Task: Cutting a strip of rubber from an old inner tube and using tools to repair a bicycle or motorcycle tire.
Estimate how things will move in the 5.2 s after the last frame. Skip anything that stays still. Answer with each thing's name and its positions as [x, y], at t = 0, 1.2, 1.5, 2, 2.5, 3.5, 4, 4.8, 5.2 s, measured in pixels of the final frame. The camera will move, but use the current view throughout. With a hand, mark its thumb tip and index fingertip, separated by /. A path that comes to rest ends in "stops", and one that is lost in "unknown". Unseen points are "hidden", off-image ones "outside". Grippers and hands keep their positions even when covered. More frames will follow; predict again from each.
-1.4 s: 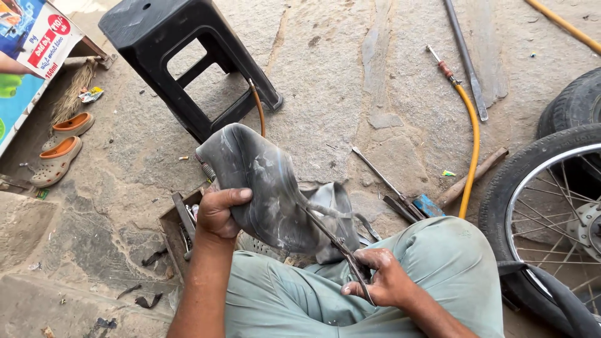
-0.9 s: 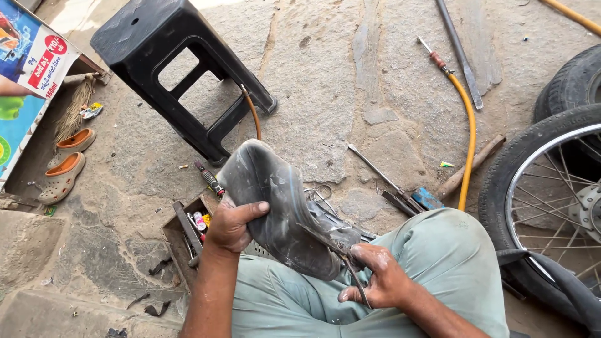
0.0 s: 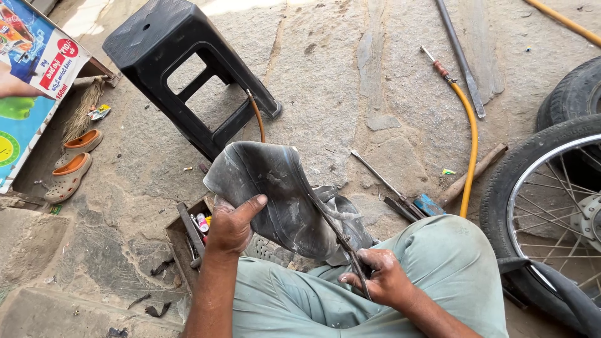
grey rubber inner tube: [272, 197] [289, 226] [292, 227] [286, 233] [260, 243] [291, 237] [284, 251] [288, 222] [282, 224]
large metal scissors: [346, 246] [346, 249] [344, 249] [338, 254] [323, 274] [341, 251] [340, 261] [348, 249] [344, 248]
left hand: [263, 198]/[257, 171] [288, 234]/[288, 214] [289, 240]/[289, 225] [287, 250]/[284, 226] [222, 241]/[248, 214] [275, 241]/[274, 212] [242, 266]/[279, 226] [268, 224]/[274, 199] [266, 223]/[272, 202]
right hand: [339, 280]/[362, 272] [339, 281]/[361, 277] [345, 291]/[353, 279] [335, 291]/[342, 285] [333, 311]/[357, 295] [339, 288]/[344, 283] [341, 300]/[350, 289] [351, 300]/[363, 282] [341, 289]/[350, 281]

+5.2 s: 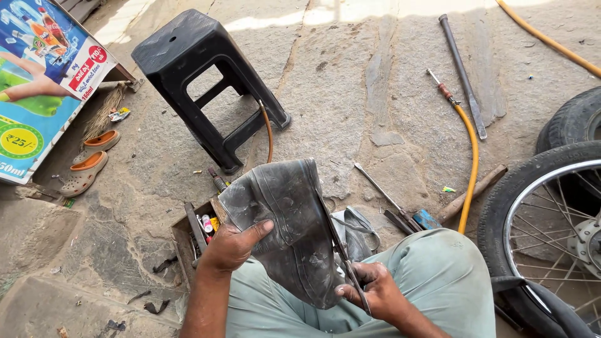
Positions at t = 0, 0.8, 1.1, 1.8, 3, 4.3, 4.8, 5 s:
grey rubber inner tube: [284, 225] [302, 247] [303, 250] [312, 249] [289, 261] [281, 221] [301, 228] [300, 227]
large metal scissors: [342, 253] [346, 252] [343, 251] [345, 245] [323, 265] [341, 251] stops
left hand: [269, 223]/[276, 204] [288, 244]/[290, 222] [287, 251]/[286, 225] [327, 322]/[332, 292] [267, 222]/[290, 235] [269, 205]/[244, 164] [288, 218]/[269, 180] [287, 217]/[269, 180]
right hand: [336, 293]/[346, 286] [340, 289]/[339, 279] [344, 292]/[346, 286] [339, 275]/[360, 280] [334, 296]/[351, 288] [339, 286]/[357, 283] [341, 287]/[357, 279] [338, 282]/[353, 283]

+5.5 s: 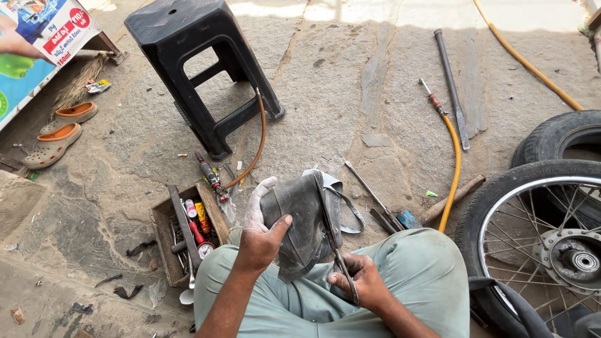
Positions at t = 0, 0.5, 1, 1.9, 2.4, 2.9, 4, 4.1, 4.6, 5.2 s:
grey rubber inner tube: [300, 221] [285, 231] [285, 208] [290, 222] [285, 231] [261, 221] [274, 247] [274, 241] [282, 227] [279, 220]
large metal scissors: [334, 244] [319, 270] [331, 246] [331, 248] [328, 250] [317, 257] [322, 259] [321, 257] [332, 250] [329, 249]
left hand: [289, 219]/[275, 182] [244, 203]/[274, 195] [286, 221]/[283, 200] [290, 237]/[286, 219] [281, 251]/[282, 226] [254, 220]/[261, 197] [209, 225]/[265, 210] [230, 212]/[265, 203] [277, 238]/[274, 217] [274, 237]/[271, 222]
right hand: [328, 280]/[342, 282] [318, 304]/[339, 291] [329, 287]/[341, 282] [326, 287]/[338, 283] [321, 288]/[343, 288] [318, 299]/[336, 295] [321, 297]/[342, 293] [321, 297]/[340, 292] [331, 291]/[341, 282] [328, 294]/[344, 284]

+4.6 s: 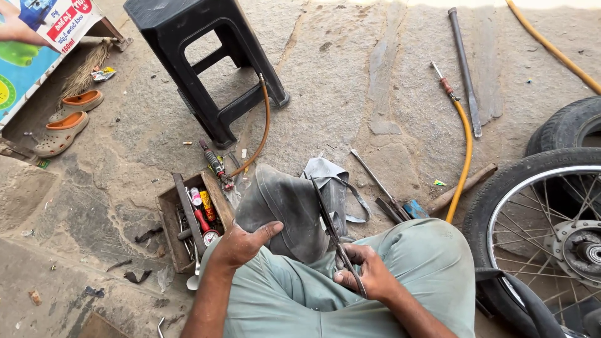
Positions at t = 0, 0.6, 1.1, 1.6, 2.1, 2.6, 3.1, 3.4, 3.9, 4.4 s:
grey rubber inner tube: [285, 214] [283, 206] [283, 209] [262, 210] [265, 203] [270, 203] [272, 202] [275, 203] [284, 215] [299, 228]
left hand: [279, 225]/[276, 204] [276, 223]/[274, 208] [276, 222]/[275, 195] [220, 223]/[253, 187] [206, 156]/[221, 137] [254, 202]/[249, 177] [256, 202]/[252, 175] [260, 202]/[255, 175] [274, 217]/[269, 187] [294, 234]/[291, 208]
right hand: [333, 278]/[344, 269] [330, 281]/[347, 271] [332, 283]/[347, 272] [328, 282]/[348, 273] [326, 283]/[346, 273] [322, 282]/[342, 267] [323, 284]/[344, 268] [323, 279]/[346, 275] [324, 280]/[345, 274] [334, 283]/[331, 269]

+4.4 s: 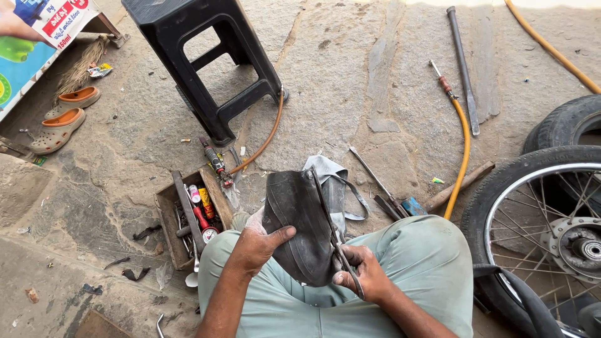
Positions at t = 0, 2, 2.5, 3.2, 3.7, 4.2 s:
grey rubber inner tube: [299, 225] [176, 122] [271, 185] [269, 178] stops
large metal scissors: [335, 237] [383, 194] [381, 199] [374, 202] [383, 203] [383, 209]
thin rubber strip: [360, 201] [360, 201] [360, 201] [332, 195] [327, 163] hidden
left hand: [294, 231]/[291, 205] [120, 28]/outside [266, 166]/[244, 141] [325, 217]/[326, 195] [324, 137]/[320, 137] [357, 43]/[351, 41]
right hand: [334, 279]/[331, 266] [368, 211]/[372, 220] [366, 215]/[370, 225] [367, 211]/[371, 219] [374, 209]/[378, 216] [371, 210]/[375, 216]

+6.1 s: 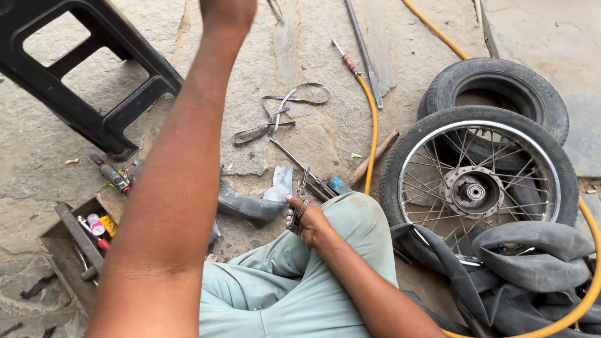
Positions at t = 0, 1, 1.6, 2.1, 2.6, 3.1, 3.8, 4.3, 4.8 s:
grey rubber inner tube: [246, 205] [177, 133] stops
large metal scissors: [300, 195] [298, 198] [304, 191] [298, 210] [291, 207] [279, 212] [251, 225] stops
slim metal tire lever: [99, 287] [99, 287] [99, 287] [99, 287] [95, 267] [37, 313] [259, 198] [245, 207] [287, 199]
right hand: [288, 198]/[291, 205] [286, 205]/[287, 214] [305, 196]/[302, 207] [303, 212]/[303, 218] [301, 213]/[305, 219] [294, 209]/[294, 205] [273, 215]/[281, 218] [280, 219]/[288, 226] [295, 206]/[297, 211]

